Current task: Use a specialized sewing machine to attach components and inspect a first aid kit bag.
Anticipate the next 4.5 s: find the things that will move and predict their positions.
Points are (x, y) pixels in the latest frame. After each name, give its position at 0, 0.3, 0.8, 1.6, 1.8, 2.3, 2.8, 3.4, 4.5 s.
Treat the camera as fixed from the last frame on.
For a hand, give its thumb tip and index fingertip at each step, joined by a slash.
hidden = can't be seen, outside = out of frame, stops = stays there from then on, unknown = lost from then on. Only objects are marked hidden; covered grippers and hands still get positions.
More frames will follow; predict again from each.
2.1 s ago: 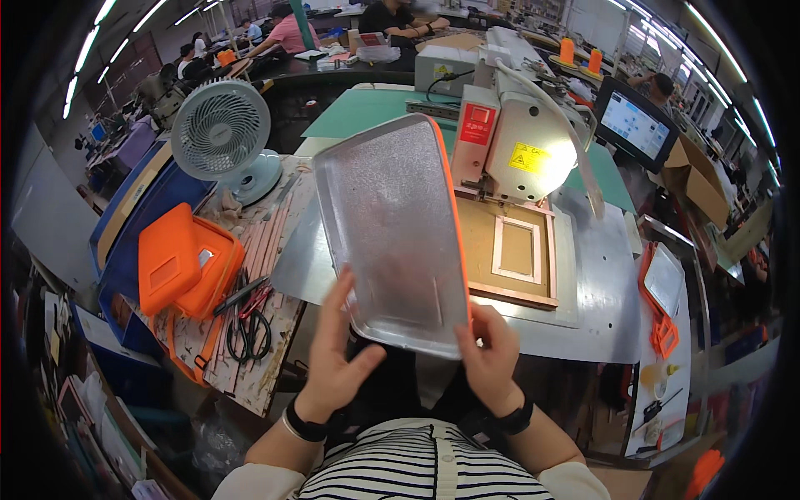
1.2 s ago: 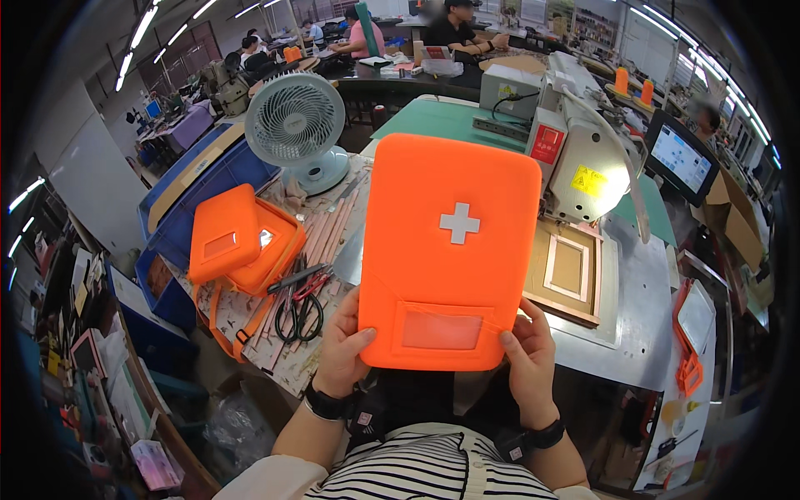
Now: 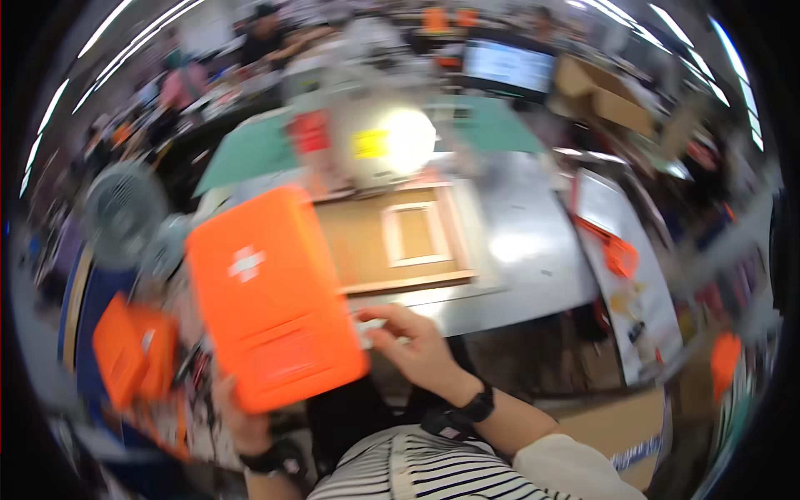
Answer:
orange first aid kit lid with white cross: (272, 297) (227, 290) (216, 288) (236, 270) stops
long black-handled screwdriver: (645, 326) (645, 326) (646, 328) (671, 311) (489, 325) (429, 320) (421, 319) (424, 316) (413, 315)
left hand: (231, 379)/(230, 344) (213, 362)/(198, 344) (205, 342)/(196, 326) (374, 233)/(383, 230) (387, 220)/(395, 220) (391, 219)/(403, 218) (394, 215)/(407, 213) (395, 214)/(406, 207) (403, 205)/(406, 204)
right hand: (377, 332)/(371, 305) (539, 275)/(539, 261) (637, 333)/(641, 334) (653, 320)/(656, 315) (492, 354)/(494, 339) (434, 362)/(429, 354) (414, 365)/(427, 347) (432, 351)/(418, 344) (416, 342)/(407, 340)

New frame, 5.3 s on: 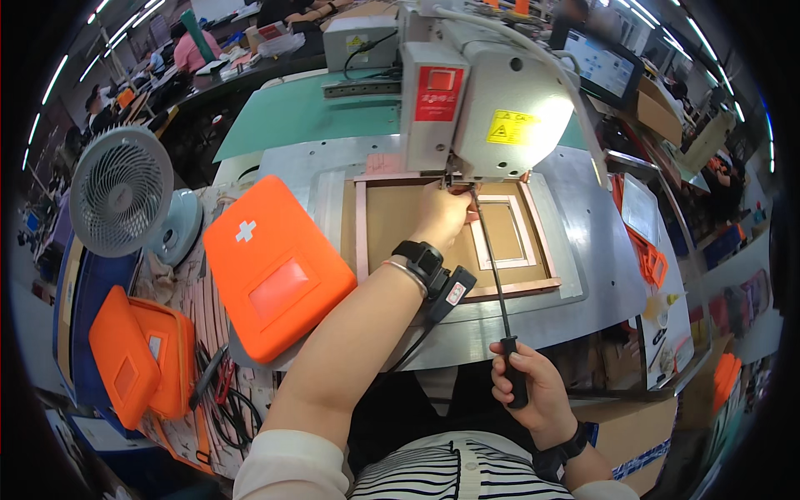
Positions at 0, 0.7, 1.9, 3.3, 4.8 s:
long black-handled screwdriver: (506, 325) (510, 325) (512, 324) (499, 331) (663, 336)
left hand: (474, 189)/(475, 190) (475, 192)/(476, 189) (474, 192)/(476, 190) (481, 217)/(490, 219) (459, 226)/(459, 227)
right hand: (514, 354)/(495, 348) (516, 356)/(496, 347) (522, 341)/(499, 351) (509, 358)/(489, 368) (650, 341)/(649, 341)

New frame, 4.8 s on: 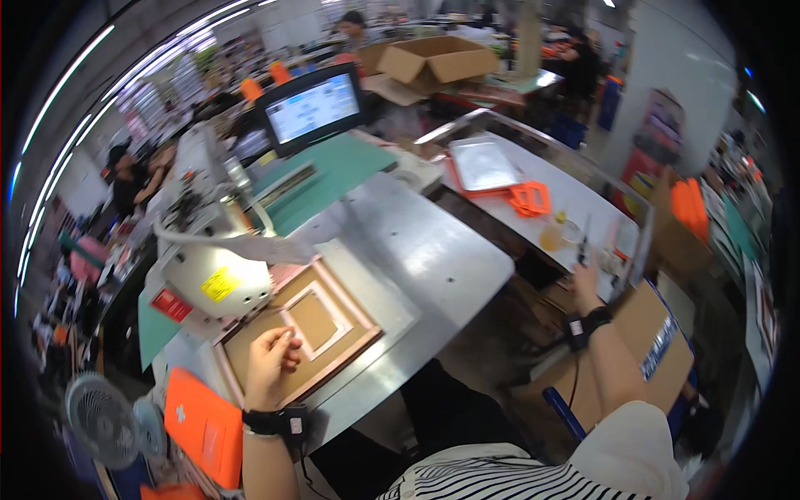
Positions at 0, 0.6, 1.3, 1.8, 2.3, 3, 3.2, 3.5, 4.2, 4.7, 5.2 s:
black thread snips: (577, 252) (577, 252) (577, 252) (577, 252) (577, 252) (577, 252) (577, 252) (577, 252) (588, 244) (585, 238) (580, 231)
thin orange sewing thread: hidden hidden hidden hidden hidden hidden hidden (403, 396) hidden hidden (279, 331)
left hand: (287, 334)/(293, 331) (294, 323)/(287, 315) (313, 393)/(305, 378) (307, 367)/(301, 347) (352, 386)/(357, 376) (336, 365)/(338, 363) (345, 383)/(340, 386) (350, 410)/(349, 404) (336, 409)/(339, 402) (338, 393)/(335, 390) (323, 380)/(320, 379)
right hand: (571, 264)/(572, 264) (574, 214)/(574, 209) (286, 288)/(287, 287) (382, 392)/(382, 391) (456, 331)/(454, 339) (418, 393)/(413, 395) (440, 378)/(432, 383) (448, 387)/(440, 393) (575, 248)/(576, 248) (581, 259)/(586, 255) (560, 241)/(551, 240)

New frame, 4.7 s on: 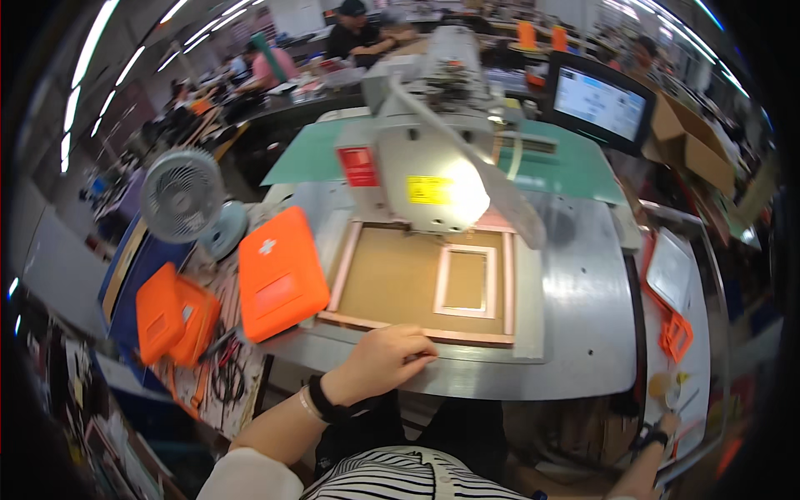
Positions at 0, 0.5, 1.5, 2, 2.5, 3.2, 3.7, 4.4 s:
black thread snips: (681, 411) (687, 405) (522, 293) (578, 275) stops
thin orange sewing thread: hidden (428, 265) (426, 260) (443, 245) (446, 249) (441, 239) stops
left hand: (427, 358)/(426, 354) (426, 338)/(425, 335) (412, 286)/(410, 285) (444, 252)/(441, 253) (441, 254)/(439, 254) (428, 244)/(423, 245) stops
right hand: (657, 417)/(662, 418) (671, 397)/(668, 390) (524, 306)/(524, 300) (497, 249)/(500, 237) (451, 250)/(450, 248) (454, 245)/(451, 238) stops

